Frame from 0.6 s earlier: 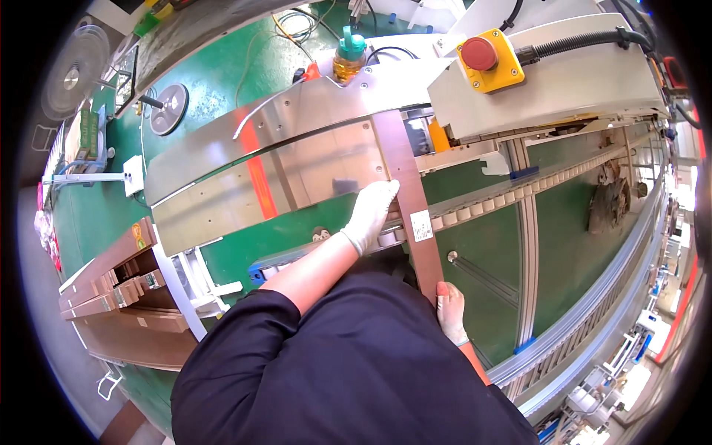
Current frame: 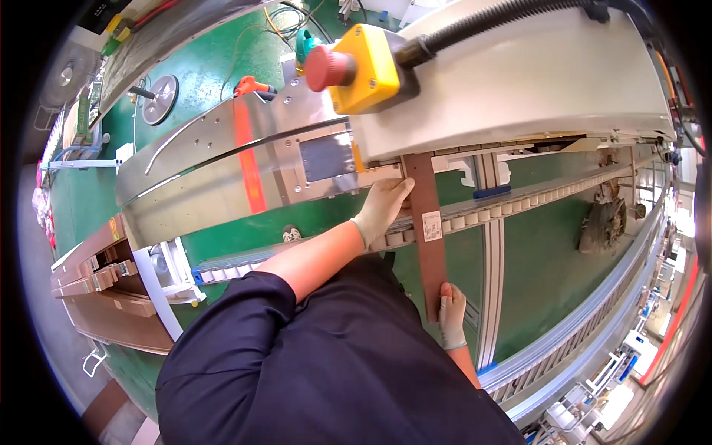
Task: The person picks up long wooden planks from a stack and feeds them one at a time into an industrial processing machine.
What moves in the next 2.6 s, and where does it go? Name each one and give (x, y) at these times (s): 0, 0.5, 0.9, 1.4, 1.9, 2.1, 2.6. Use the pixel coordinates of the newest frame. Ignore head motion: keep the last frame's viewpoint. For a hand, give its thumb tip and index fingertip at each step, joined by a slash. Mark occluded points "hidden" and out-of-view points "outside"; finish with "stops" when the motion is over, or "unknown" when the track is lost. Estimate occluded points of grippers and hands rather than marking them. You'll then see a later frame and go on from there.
narrow brown wooden plank with white label: (431, 222) (495, 209) (501, 267) (501, 267) hidden hidden hidden
narrow brown wooden plank with white label: (126, 301) (126, 301) (126, 301) (126, 309) (131, 308) (137, 311) (154, 306)
left hand: (411, 179)/(419, 190) (411, 225)/(407, 213) (224, 237)/(226, 245) (154, 316)/(159, 320) (160, 306)/(160, 313) (166, 307)/(170, 304) (183, 299)/(194, 289)
right hand: (444, 284)/(441, 286) (485, 225)/(502, 211) (344, 228)/(350, 218) (260, 245)/(268, 239) (238, 254)/(248, 247) (234, 251)/(238, 243) (186, 277)/(186, 262)

